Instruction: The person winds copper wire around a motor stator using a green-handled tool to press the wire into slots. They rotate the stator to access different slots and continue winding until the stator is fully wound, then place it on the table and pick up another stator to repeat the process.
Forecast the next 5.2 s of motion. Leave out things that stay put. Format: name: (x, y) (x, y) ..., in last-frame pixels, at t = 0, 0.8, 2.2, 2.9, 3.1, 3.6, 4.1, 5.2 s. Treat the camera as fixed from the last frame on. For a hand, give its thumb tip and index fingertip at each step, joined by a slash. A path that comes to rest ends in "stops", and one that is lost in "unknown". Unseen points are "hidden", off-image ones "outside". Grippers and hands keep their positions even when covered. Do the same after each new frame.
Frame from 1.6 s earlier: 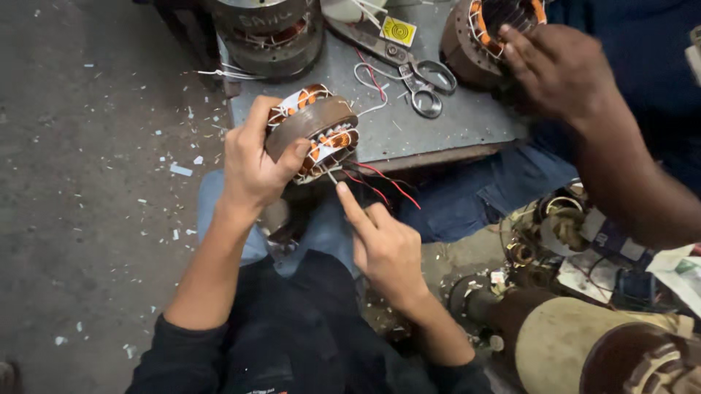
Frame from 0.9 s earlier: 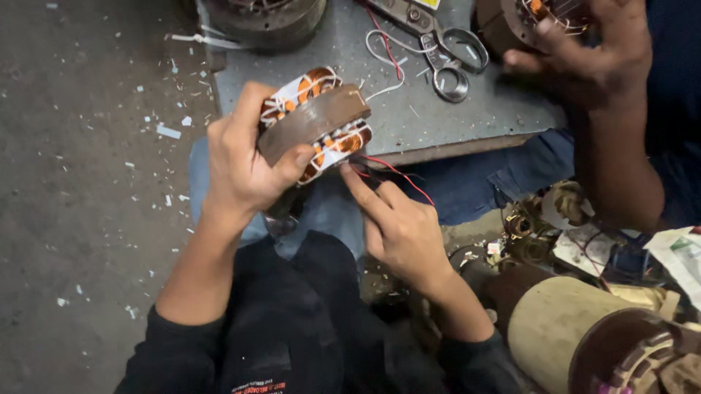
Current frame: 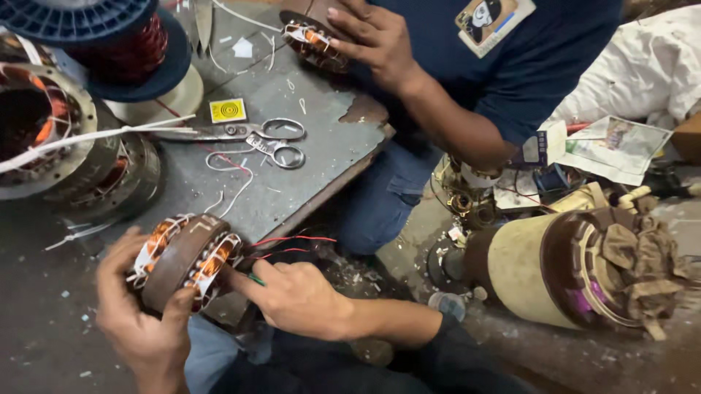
copper-wound stator with red leads: (184, 263) (199, 260) (174, 263) (190, 258) (193, 260) (188, 265) (191, 258) (193, 265)
green-handled tool: (252, 277) hidden hidden (273, 273) (271, 278) (249, 273) hidden hidden
left hand: (201, 270)/(159, 248) (208, 261)/(171, 244) (197, 284)/(151, 250) (211, 279)/(167, 254) (207, 274)/(168, 253) (195, 285)/(161, 257) (204, 279)/(162, 257) (194, 292)/(168, 252)
right hand: (264, 297)/(226, 269) (271, 292)/(234, 267) (297, 278)/(246, 266) (285, 294)/(249, 272) (282, 296)/(240, 272) (283, 292)/(245, 276) (278, 297)/(238, 278) (301, 284)/(248, 271)

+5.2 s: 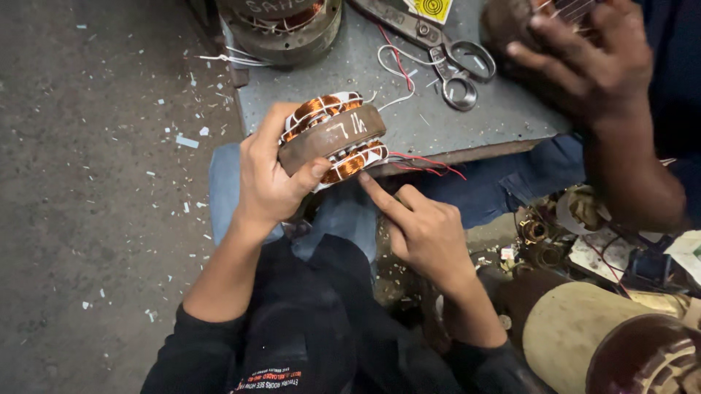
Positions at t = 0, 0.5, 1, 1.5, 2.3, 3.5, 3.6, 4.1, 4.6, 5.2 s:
green-handled tool: hidden hidden (367, 207) (354, 195) hidden (368, 196) (365, 198) (355, 185) (368, 200) (382, 217)
left hand: (331, 164)/(311, 114) (338, 180)/(313, 122) (336, 179)/(308, 121) (326, 173)/(303, 121) (328, 182)/(303, 130) (347, 150)/(324, 130) (347, 147)/(323, 126) (326, 163)/(303, 115) (321, 167)/(299, 124) (321, 170)/(299, 128)
right hand: (394, 217)/(364, 176) (406, 218)/(369, 176) (365, 221)/(351, 188) (367, 227)/(354, 189) (375, 227)/(350, 184) (364, 212)/(351, 168) (362, 213)/(349, 166) (368, 216)/(355, 181) (387, 223)/(357, 182) (381, 235)/(355, 189)

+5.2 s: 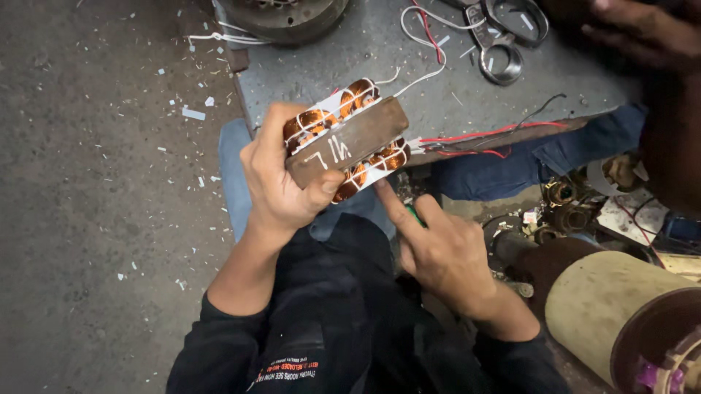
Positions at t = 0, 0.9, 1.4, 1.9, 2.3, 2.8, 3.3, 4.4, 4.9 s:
copper-wound stator with red leads: (346, 141) (353, 145) (352, 139) (356, 144) (341, 144) (346, 152) (349, 150) (340, 158) (338, 153)
green-handled tool: (411, 210) (393, 204) (388, 194) (395, 195) (401, 218) (401, 218) (401, 218) (372, 194) (379, 199)
left hand: (344, 175)/(314, 118) (349, 190)/(312, 130) (362, 157)/(322, 102) (371, 161)/(328, 126) (352, 161)/(315, 123) (350, 181)/(312, 119) (353, 182)/(317, 126) (337, 181)/(305, 130) (338, 184)/(305, 130)
right hand: (409, 228)/(379, 182) (393, 230)/(372, 187) (387, 213)/(368, 166) (390, 218)/(373, 178) (397, 234)/(374, 188) (412, 222)/(384, 187) (399, 230)/(373, 186) (396, 226)/(375, 196) (398, 227)/(366, 186)

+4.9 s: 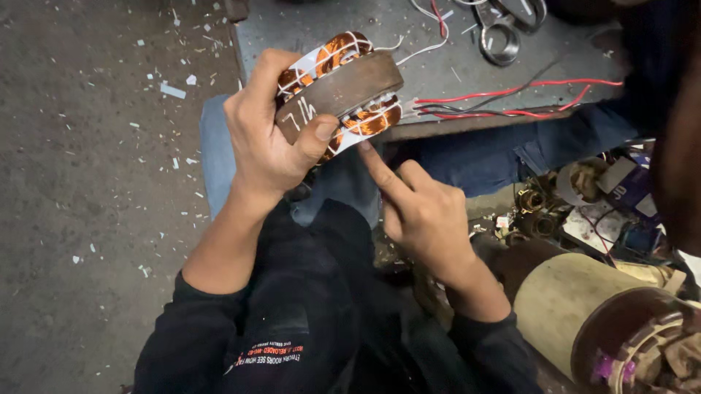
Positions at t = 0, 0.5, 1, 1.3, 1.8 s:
copper-wound stator with red leads: (340, 96) (340, 96) (354, 102) (352, 106) (350, 108)
green-handled tool: (373, 160) (379, 166) (385, 172) (373, 159) (374, 152)
left hand: (340, 121)/(306, 75) (358, 129)/(308, 73) (366, 116)/(332, 83) (358, 119)/(326, 67) (353, 125)/(325, 75)
right hand: (389, 192)/(362, 143) (373, 191)/(352, 136) (382, 183)/(367, 135) (392, 200)/(376, 157) (396, 195)/(376, 150)

